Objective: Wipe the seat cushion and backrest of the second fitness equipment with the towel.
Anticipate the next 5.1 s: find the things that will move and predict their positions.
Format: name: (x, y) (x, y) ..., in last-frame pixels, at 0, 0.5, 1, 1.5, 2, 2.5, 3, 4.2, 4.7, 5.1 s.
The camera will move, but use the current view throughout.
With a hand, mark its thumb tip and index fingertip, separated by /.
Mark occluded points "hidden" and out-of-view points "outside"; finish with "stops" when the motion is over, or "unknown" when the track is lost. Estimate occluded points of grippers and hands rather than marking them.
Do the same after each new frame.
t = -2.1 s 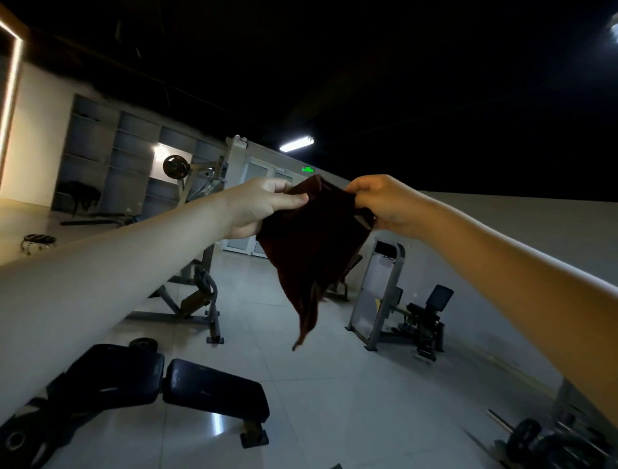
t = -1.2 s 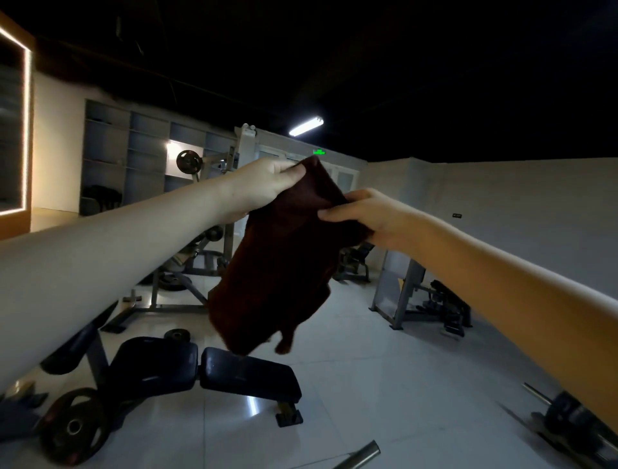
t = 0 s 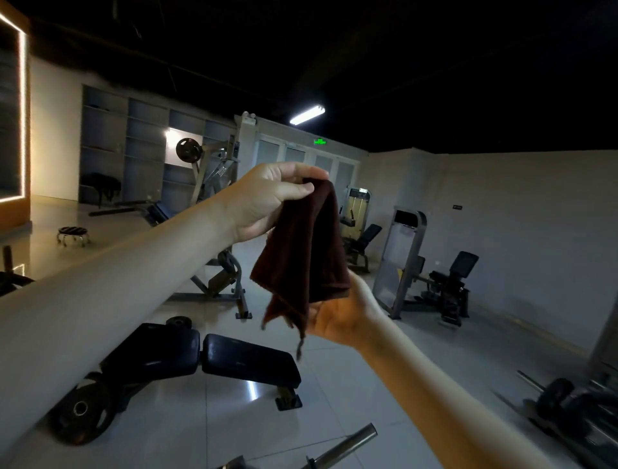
dark brown towel: (306, 253) (297, 244) (281, 260) (290, 278) (303, 306) (289, 364) (297, 403) (342, 353) (381, 358) (290, 460)
left hand: (312, 190)/(330, 178) (283, 188)/(297, 174) (277, 203)/(293, 190) (281, 220)/(297, 208) (261, 271)/(268, 261) (247, 334)/(248, 337) (247, 372)/(249, 377) (283, 322)/(292, 331) (317, 335)/(322, 339) (229, 452)/(240, 459)
right hand: (327, 260)/(292, 286) (320, 259)/(296, 262) (311, 277)/(291, 310) (328, 291)/(309, 290) (339, 280)/(333, 272) (318, 350)/(313, 339) (325, 380)/(317, 373) (367, 320)/(359, 314) (395, 315)/(389, 318) (310, 428)/(295, 421)

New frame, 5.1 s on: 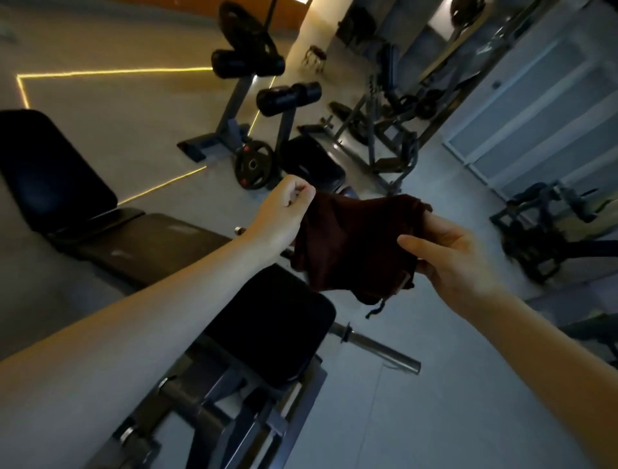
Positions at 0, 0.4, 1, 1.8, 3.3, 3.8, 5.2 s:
dark brown towel: (355, 244) (283, 315) (273, 303) (266, 329) (250, 292) (254, 293) (246, 268)
left hand: (312, 184)/(316, 199) (266, 308)/(252, 295) (239, 339)/(196, 302) (242, 346)/(196, 295) (220, 336)/(198, 305) (245, 275)/(237, 265) (207, 324)/(197, 269)
right hand: (400, 237)/(391, 213) (311, 309)/(306, 305) (238, 326)/(248, 290) (257, 367)/(238, 341) (216, 314)/(209, 284) (260, 263)/(251, 266) (217, 276)/(228, 252)

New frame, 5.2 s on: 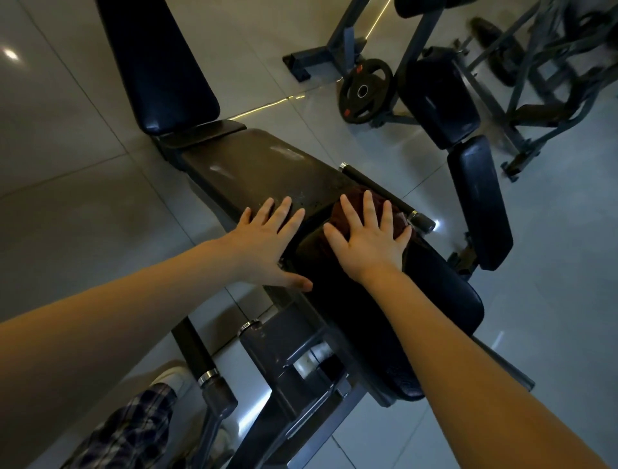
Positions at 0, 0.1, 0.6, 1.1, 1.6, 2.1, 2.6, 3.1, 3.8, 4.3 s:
dark brown towel: (365, 220) (367, 217) (358, 259) (370, 211) (366, 280) (378, 272) (456, 286) (414, 228) (409, 316) (327, 257)
left hand: (310, 286)/(303, 208) (312, 281)/(303, 207) (314, 280)/(304, 210) (311, 281)/(303, 208) (309, 281)/(306, 209) (346, 293)/(334, 210) (369, 317)/(386, 220) (372, 317)/(383, 218) (327, 280)/(346, 220) (263, 283)/(298, 211)
right hand: (327, 223)/(344, 193) (331, 220)/(345, 192) (326, 286)/(332, 240) (342, 223)/(342, 195) (346, 325)/(331, 276) (366, 309)/(356, 262) (434, 309)/(436, 267) (387, 223)/(393, 197) (373, 354)/(363, 311) (287, 307)/(273, 270)

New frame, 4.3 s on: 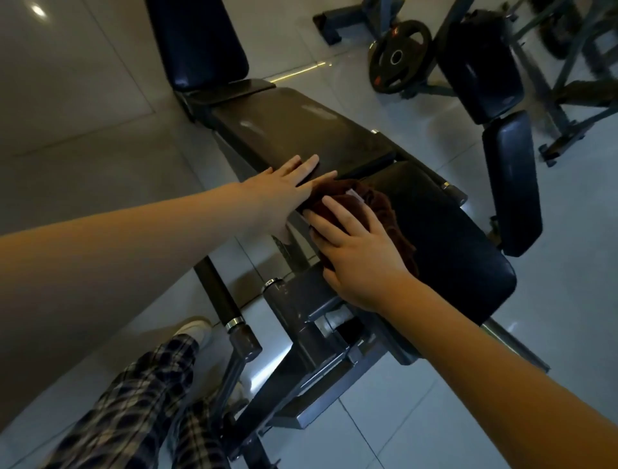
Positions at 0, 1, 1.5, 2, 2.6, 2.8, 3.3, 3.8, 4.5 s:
dark brown towel: (359, 215) (351, 224) (401, 296) (371, 256) (443, 323) (471, 338) (495, 354) (511, 315) (513, 298)
left hand: (291, 239)/(332, 168) (288, 240)/(342, 196) (308, 251)/(354, 203) (326, 248)/(359, 214) (413, 292)/(450, 277) (457, 298)/(488, 288) (474, 298)/(502, 269) (444, 339)/(522, 289) (427, 334)/(518, 284)
right hand: (316, 262)/(303, 226) (325, 292)/(317, 254) (417, 381)/(417, 348) (348, 319)/(331, 276) (424, 382)/(410, 334) (436, 370)/(460, 323) (489, 340)/(529, 337) (498, 308)/(524, 298) (510, 301)/(529, 289)

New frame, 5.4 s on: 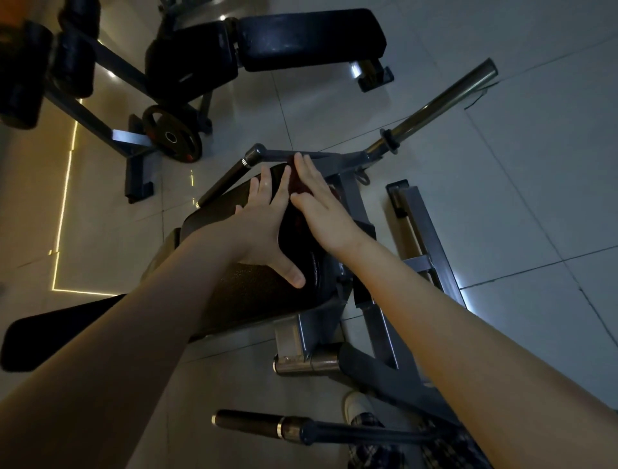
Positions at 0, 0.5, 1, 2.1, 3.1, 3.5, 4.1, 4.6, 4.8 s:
dark brown towel: (309, 186) (332, 278) (211, 285) hidden outside outside outside (121, 273) (141, 280)
left hand: (302, 286)/(292, 166) (301, 280)/(285, 178) (162, 231)/(185, 194) unknown
right hand: (295, 190)/(300, 153) (325, 317)/(311, 266) (206, 174)/(93, 161) unknown

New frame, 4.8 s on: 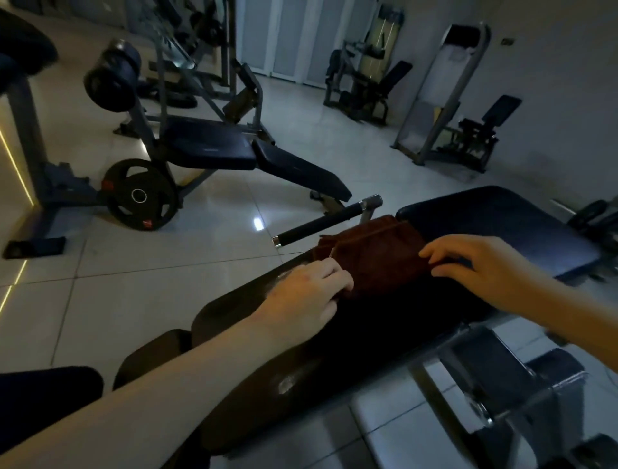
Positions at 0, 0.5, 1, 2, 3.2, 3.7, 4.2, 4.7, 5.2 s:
dark brown towel: (373, 253) (349, 274) (329, 262) (320, 242) (393, 279) (419, 275) (393, 297) (366, 297) (383, 308)
left hand: (337, 297)/(353, 290) (262, 379)/(241, 286) (271, 395)/(253, 296) (339, 399)/(338, 293) (359, 265)/(364, 223) (380, 258)/(374, 196) (372, 323)/(356, 251) (369, 339)/(336, 276) (368, 349)/(342, 278)
right hand: (432, 273)/(424, 266) (349, 291)/(339, 236) (334, 261)/(322, 235) (331, 238)/(320, 213) (403, 270)/(372, 263) (447, 258)/(413, 231) (395, 265)/(396, 201) (352, 286)/(335, 257) (366, 295)/(351, 259)

